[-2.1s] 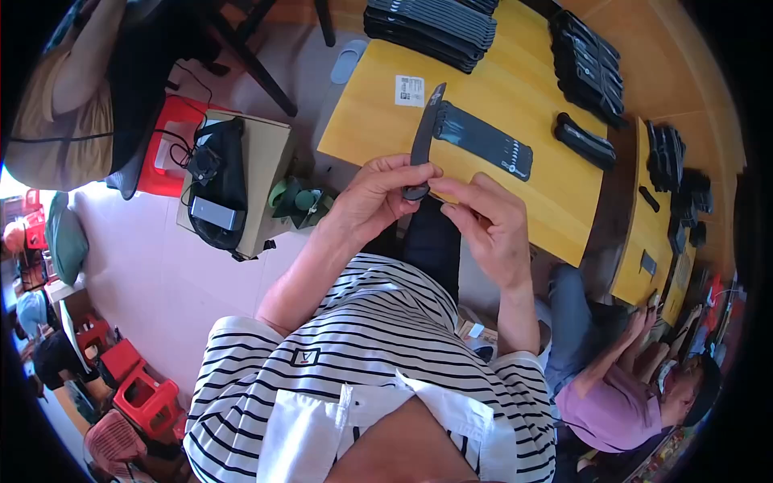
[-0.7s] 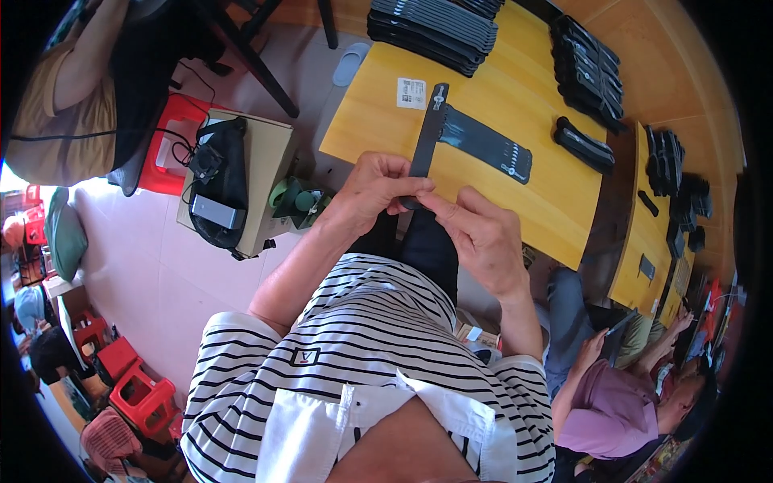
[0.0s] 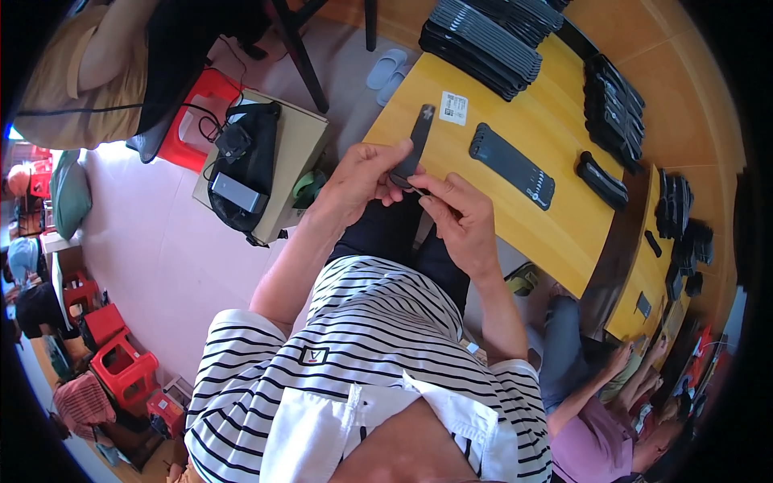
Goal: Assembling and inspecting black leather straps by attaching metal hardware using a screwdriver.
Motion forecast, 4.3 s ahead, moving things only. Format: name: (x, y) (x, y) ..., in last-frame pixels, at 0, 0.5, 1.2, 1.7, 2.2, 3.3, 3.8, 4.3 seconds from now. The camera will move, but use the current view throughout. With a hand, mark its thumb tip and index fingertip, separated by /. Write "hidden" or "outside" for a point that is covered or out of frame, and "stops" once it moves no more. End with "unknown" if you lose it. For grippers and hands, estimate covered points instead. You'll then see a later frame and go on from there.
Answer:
yellow-handled screwdriver: (424, 194) (434, 224) (424, 191) (417, 190) (441, 241) (449, 236) (475, 248) (494, 245)
single black strap: (413, 149) (404, 155) (414, 159) (417, 161) (426, 164) (441, 234) (449, 259) (461, 243)
left hand: (415, 153)/(415, 175) (408, 185)/(392, 185) (406, 183)/(397, 184) (393, 179)/(385, 183) (402, 184)/(390, 184) (438, 217)/(419, 224) (483, 195)/(478, 213) (494, 205)/(471, 218)
right hand: (424, 203)/(415, 180) (421, 197)/(412, 175) (419, 198)/(413, 174) (413, 194)/(410, 174) (428, 195)/(413, 178) (453, 231)/(451, 221) (499, 205)/(493, 213) (500, 210)/(493, 223)

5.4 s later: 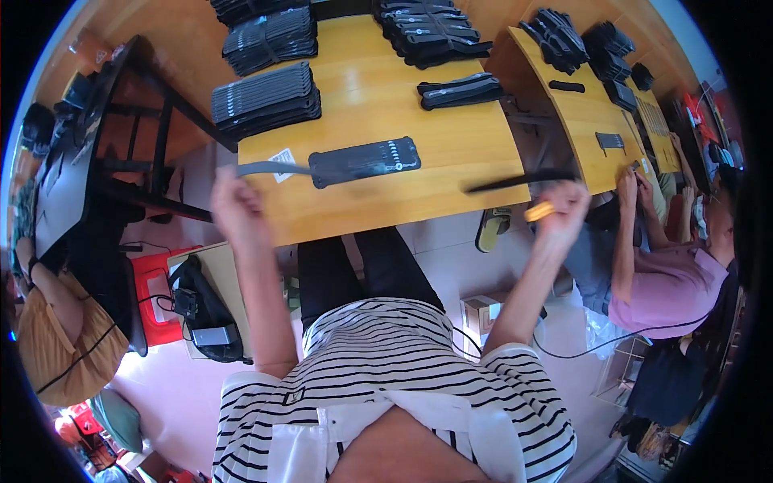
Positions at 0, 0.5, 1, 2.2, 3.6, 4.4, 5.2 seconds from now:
yellow-handled screwdriver: (541, 210) hidden hidden (449, 213) (435, 164) stops
single black strap: (278, 168) (257, 190) (256, 219) (367, 192) (366, 180) stops
single black strap: (519, 181) (521, 143) (485, 161) stops
left hand: (221, 167)/(236, 187) (187, 205)/(206, 210) (190, 219)/(208, 225) (319, 199)/(319, 200) (318, 188)/(312, 189) stops
right hand: (580, 182)/(577, 199) (539, 156)/(543, 162) (471, 193)/(482, 191) (422, 178)/(422, 183) (415, 167)/(420, 169) stops

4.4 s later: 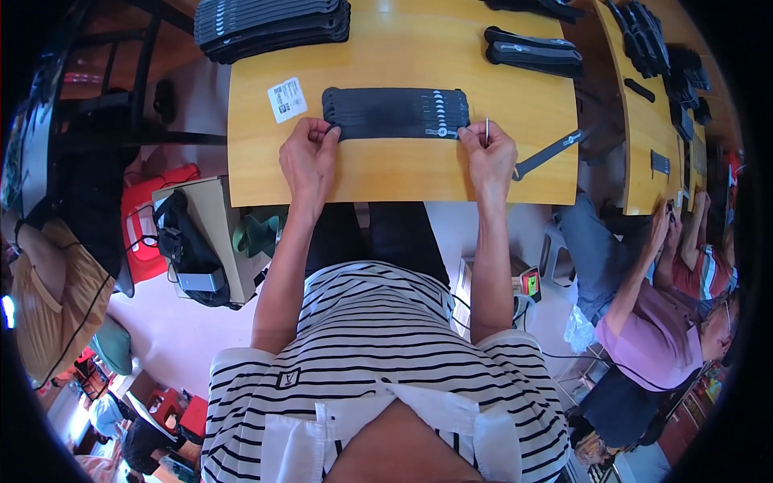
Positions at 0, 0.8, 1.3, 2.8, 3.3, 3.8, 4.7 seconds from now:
yellow-handled screwdriver: (488, 133) (486, 131) (484, 129) hidden (491, 233) (487, 230) (491, 137)
single black strap: (548, 153) (548, 153) (548, 153) (451, 241) (447, 203) (412, 207) (401, 136)
left hand: (334, 129)/(325, 130) (334, 128)/(325, 129) (334, 128)/(324, 130) (463, 264)/(466, 205) (372, 236)/(377, 215) (367, 225)/(373, 229) (337, 131)/(333, 132)
right hand: (464, 130)/(469, 135) (463, 130)/(467, 135) (463, 129)/(470, 137) (466, 239)/(468, 229) (468, 196)/(470, 186) (467, 192)/(471, 184) (468, 136)/(469, 134)

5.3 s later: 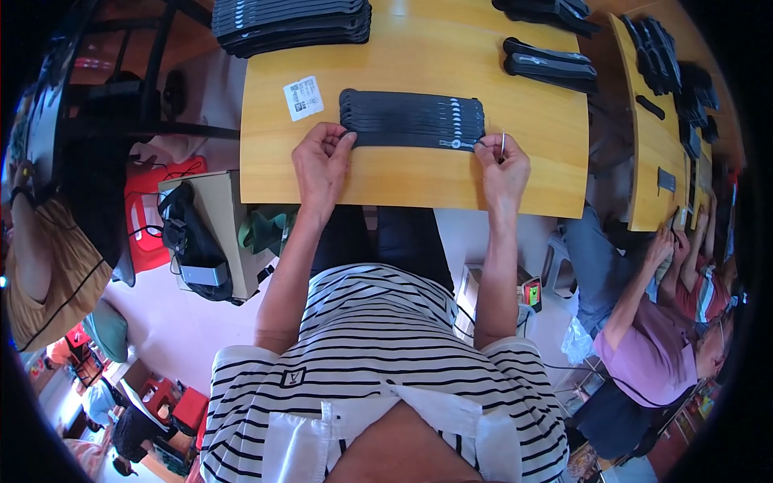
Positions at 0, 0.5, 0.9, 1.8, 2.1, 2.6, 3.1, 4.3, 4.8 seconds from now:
yellow-handled screwdriver: (502, 147) (503, 146) (504, 145) (506, 139) (542, 144) (528, 119) (527, 120) (536, 148) (536, 148)
sheet of overlapping black straps: (412, 117) (412, 117) (412, 117) (412, 117) (412, 117) (412, 117) (412, 117) (287, 164) (284, 149)
left hand: (353, 134)/(346, 137) (353, 133)/(345, 136) (354, 132)/(347, 136) (349, 125)/(332, 126) (332, 108)/(320, 113) (362, 75)/(341, 91) (359, 80)/(346, 91) (246, 200)/(239, 183) (303, 210)/(275, 174)
right hand: (480, 145)/(482, 142) (481, 144)/(483, 142) (482, 145)/(484, 143) (484, 140)/(493, 141) (536, 148)/(545, 121) (526, 134)/(539, 116) (524, 134)/(534, 123) (349, 140)/(346, 116) (317, 90)/(290, 74)

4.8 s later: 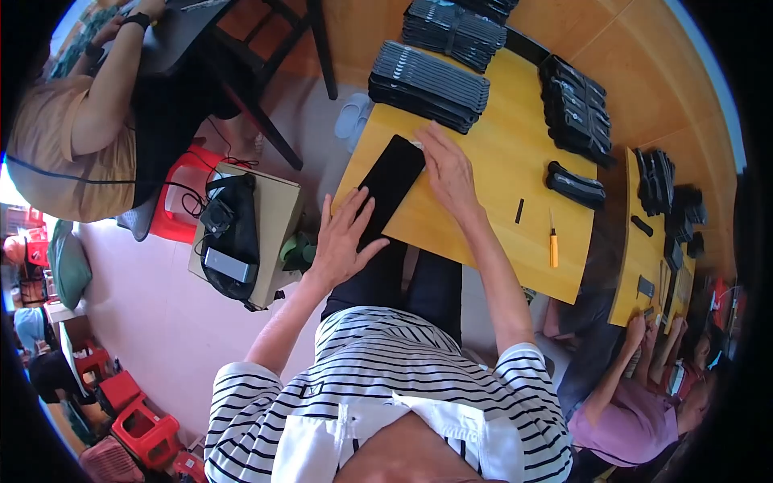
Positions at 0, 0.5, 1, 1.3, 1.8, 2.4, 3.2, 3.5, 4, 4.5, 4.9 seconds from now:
sheet of overlapping black straps: (386, 187) (384, 200) (381, 199) (381, 200) (404, 131) (428, 83) (418, 83) (413, 77) (436, 73) stops
thick bundle of black straps: (575, 185) (575, 185) (575, 185) (575, 185) (575, 185) (575, 185) (575, 185) (575, 185) (560, 184) (570, 208) (558, 221)
slim stack of black straps: hidden hidden hidden hidden hidden hidden hidden hidden hidden (556, 200) (538, 209)
left hand: (383, 240)/(373, 202) (386, 225)/(371, 188) (345, 233)/(326, 211) (355, 239)/(355, 236) (356, 117)/(350, 110) (391, 58)/(374, 49) (378, 58)/(368, 50) (374, 43)/(353, 34) (419, 140)/(416, 124) (527, 251)/(527, 216) (511, 258)/(509, 236)
right hand: (431, 155)/(418, 134) (369, 167)/(379, 135) (401, 155)/(405, 130) (404, 172)/(408, 144) (469, 120)/(471, 109) (479, 88)/(485, 85) (437, 95)/(444, 68) (518, 146)/(527, 121) (571, 207)/(575, 180) (568, 236)/(552, 206) (525, 247)/(530, 224)

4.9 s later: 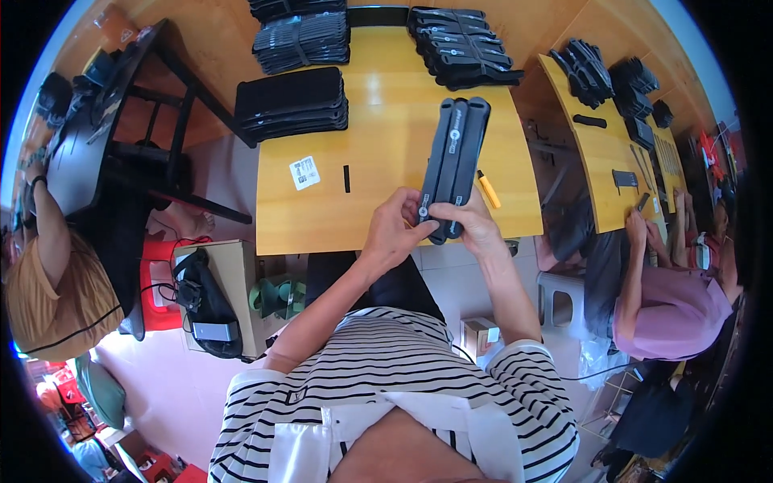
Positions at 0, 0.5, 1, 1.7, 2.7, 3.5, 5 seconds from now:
yellow-handled screwdriver: (487, 188) (487, 188) (487, 188) (487, 188) (487, 188) (498, 185) (390, 242)
thick bundle of black straps: (463, 163) (457, 186) (513, 189) (492, 118) (493, 126) stops
slim stack of black straps: (436, 163) (429, 186) (268, 168) (336, 218) (341, 213) (364, 223) (313, 209)
left hand: (434, 223)/(423, 202) (436, 245)/(446, 224) (253, 235)/(251, 225) (296, 239)/(314, 253) (357, 223)/(375, 223) (381, 255)/(392, 250) (349, 223)/(360, 214)
right hand: (434, 207)/(435, 181) (442, 226)/(439, 197) (528, 234)/(526, 199) (501, 147)/(511, 114) (378, 264)/(378, 236) (492, 184)/(494, 175) (402, 254)/(390, 236)

